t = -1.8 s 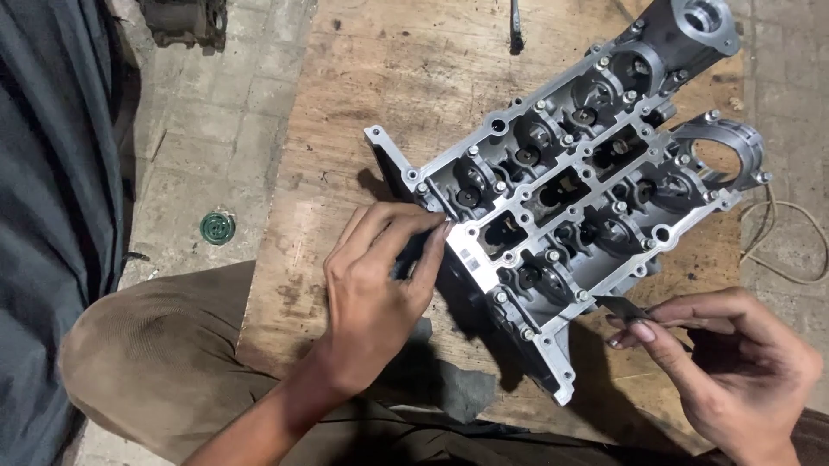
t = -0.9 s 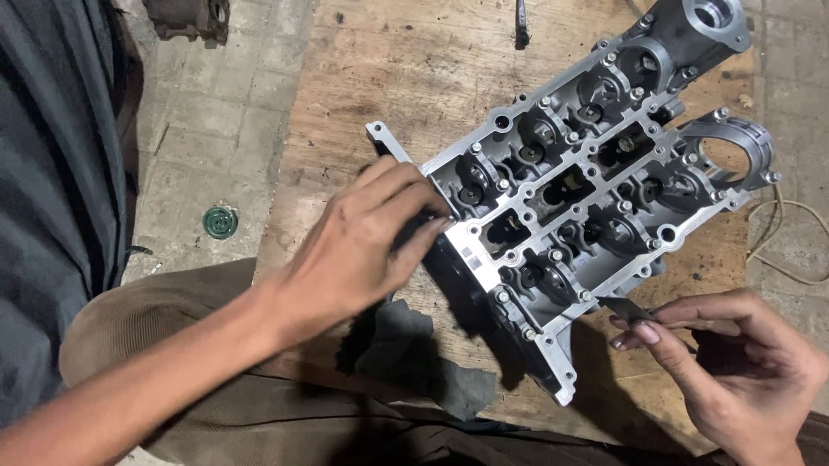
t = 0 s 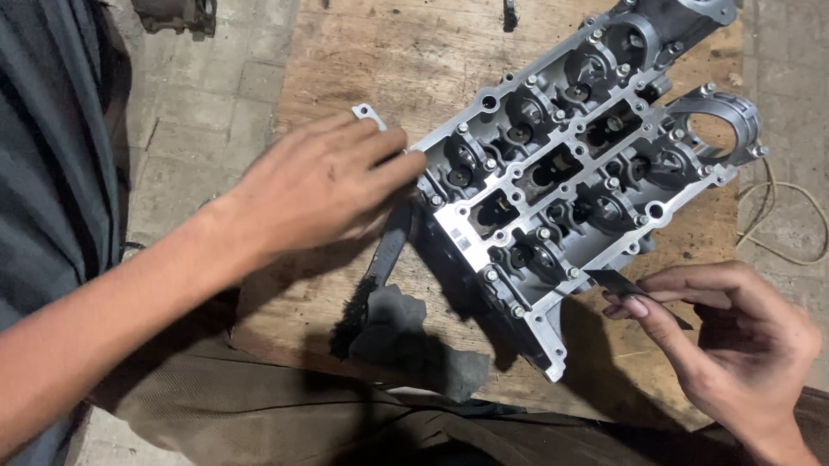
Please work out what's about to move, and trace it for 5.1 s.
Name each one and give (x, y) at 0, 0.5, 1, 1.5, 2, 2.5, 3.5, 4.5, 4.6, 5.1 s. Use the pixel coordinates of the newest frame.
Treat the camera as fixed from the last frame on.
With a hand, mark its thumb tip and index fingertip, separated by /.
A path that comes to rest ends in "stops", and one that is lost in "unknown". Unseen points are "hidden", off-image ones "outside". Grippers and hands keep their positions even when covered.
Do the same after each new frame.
left hand: (392, 183)/(424, 158) (392, 170)/(400, 162) (401, 176)/(403, 177) (385, 158)/(392, 160) (349, 153)/(401, 140) (393, 162)/(395, 157) (402, 174)/(401, 158) (416, 175)/(419, 166) (418, 174)/(421, 163) (429, 194)/(443, 198)
right hand: (626, 303)/(656, 284) (618, 303)/(648, 283) (613, 302)/(644, 282) (614, 301)/(646, 282) (612, 309)/(641, 287) (613, 307)/(641, 285) (612, 303)/(638, 283) (627, 290)/(650, 273) (628, 290)/(649, 273) (630, 288)/(657, 269)

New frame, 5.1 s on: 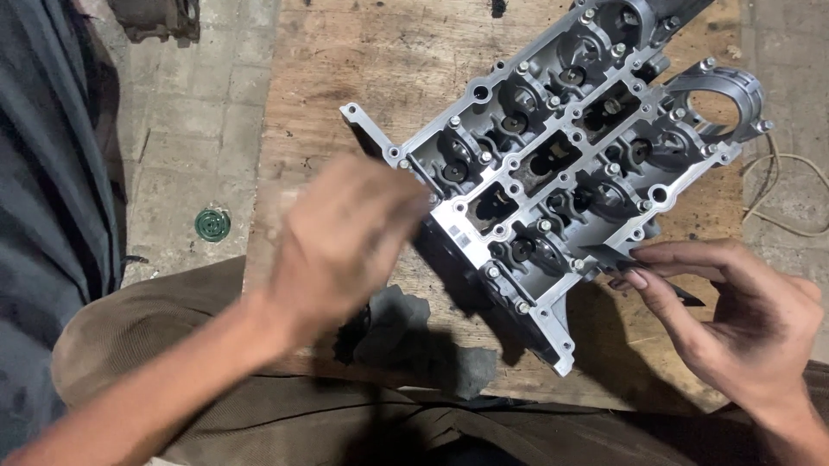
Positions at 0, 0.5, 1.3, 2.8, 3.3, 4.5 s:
dark snap-off cutter blade: (640, 273) (636, 276) (454, 229) (379, 205) stops
left hand: (412, 195)/(426, 198) (414, 216)/(418, 196) (450, 224)/(448, 215) (377, 162)/(361, 181) (382, 166)/(369, 185) (386, 170)/(368, 193)
right hand: (625, 277)/(652, 257) (621, 280)/(645, 258) (474, 241)/(471, 220) (541, 242)/(452, 217) (472, 216)/(495, 198) (485, 199)/(515, 218)

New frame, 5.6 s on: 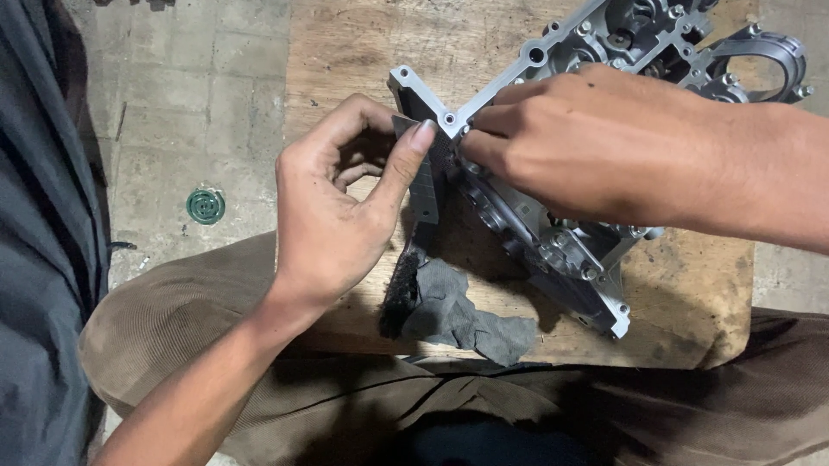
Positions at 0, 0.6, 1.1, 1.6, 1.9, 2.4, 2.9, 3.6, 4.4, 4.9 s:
dark snap-off cutter blade: (421, 175) (423, 179) (423, 179) (423, 180) (423, 181) (424, 180) (422, 181) (382, 124) (390, 146) (379, 129)
left hand: (429, 132)/(410, 155) (432, 134)/(410, 160) (433, 135)/(414, 157) (430, 138)/(416, 157) (431, 136)/(412, 159) (433, 135)/(414, 157) (431, 136)/(412, 157) (395, 115)/(399, 110) (445, 140)/(438, 125) (434, 115)/(427, 121)
right hand: (508, 163)/(500, 139) (535, 167)/(467, 142) (507, 166)/(495, 146) (507, 183)/(477, 146) (537, 152)/(490, 136) (492, 189)/(499, 146) (542, 167)/(472, 149) (527, 187)/(474, 162) (490, 166)/(476, 152) (460, 128)/(467, 106)

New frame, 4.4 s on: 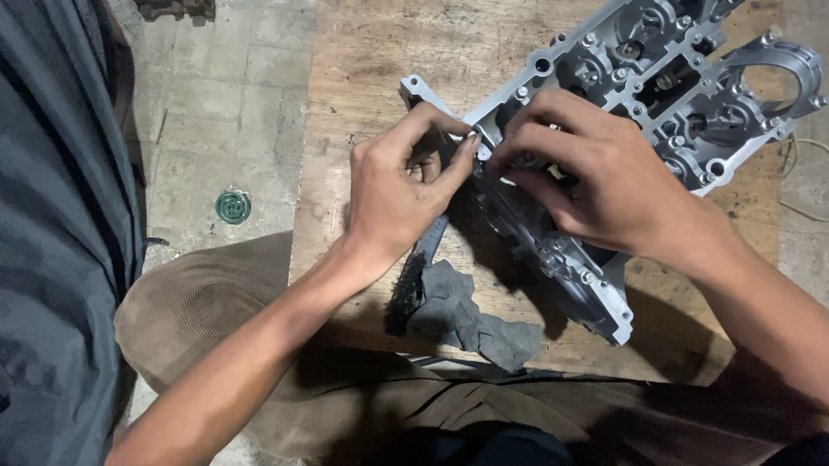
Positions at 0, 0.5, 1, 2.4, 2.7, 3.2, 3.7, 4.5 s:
dark snap-off cutter blade: (417, 155) (408, 139) (386, 123) stops
left hand: (470, 151)/(463, 137) (460, 127)/(453, 132) (434, 102)/(430, 110) stops
right hand: (512, 176)/(499, 162) (484, 139)/(491, 119) (481, 117)/(496, 120) (468, 125)/(465, 110) (474, 117)/(489, 110) (490, 137)/(471, 126) (497, 132)/(489, 129) (486, 129)/(493, 118)

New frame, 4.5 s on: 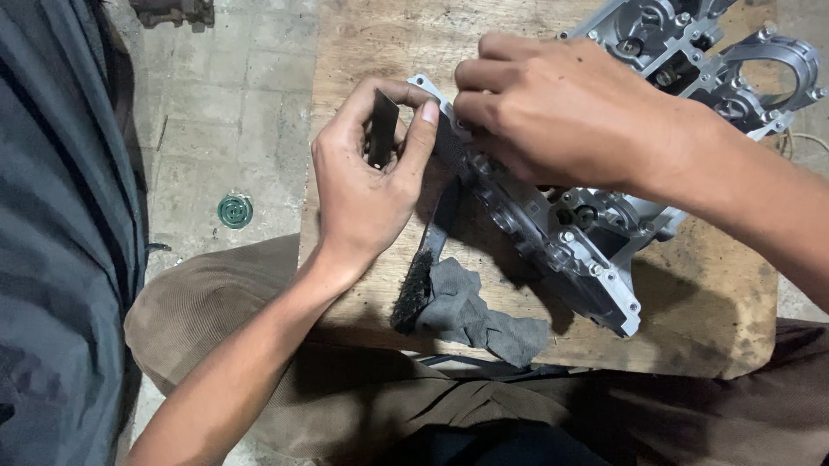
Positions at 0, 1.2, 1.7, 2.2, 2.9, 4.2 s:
dark snap-off cutter blade: (382, 128) (395, 123) (405, 141) (405, 141) (402, 143) hidden
left hand: (432, 107)/(426, 111) (442, 115)/(437, 110) (458, 125)/(443, 155) (459, 127)/(443, 159) (459, 129)/(440, 158) (513, 192)/(449, 125)
right hand: (483, 130)/(490, 120) (464, 130)/(464, 116) (470, 130)/(467, 124) (489, 97)/(479, 120) (485, 110)/(504, 127) (484, 147)/(485, 139)

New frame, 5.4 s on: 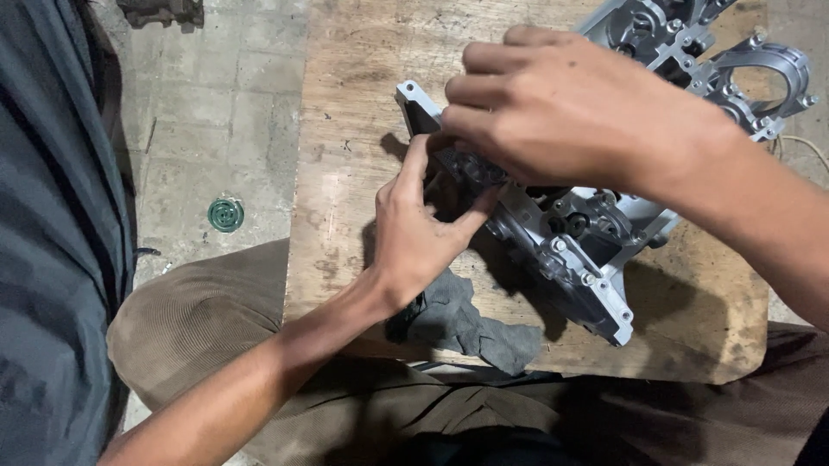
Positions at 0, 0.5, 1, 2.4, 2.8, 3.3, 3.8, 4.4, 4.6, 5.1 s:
left hand: (499, 190)/(461, 139) (499, 194)/(461, 135) (495, 193)/(466, 140) (495, 194)/(470, 124) (495, 197)/(474, 122) (489, 198)/(474, 123) (503, 194)/(473, 128) (501, 192)/(473, 123) (500, 193)/(471, 120) (503, 202)/(473, 114)
right hand: (476, 169)/(466, 129) (498, 187)/(492, 174) (488, 194)/(505, 171) (511, 188)/(488, 176) (498, 188)/(508, 172) (498, 183)/(488, 174) (516, 179)/(501, 171) (521, 171)/(515, 169) (541, 184)/(500, 170) (552, 187)/(484, 173)

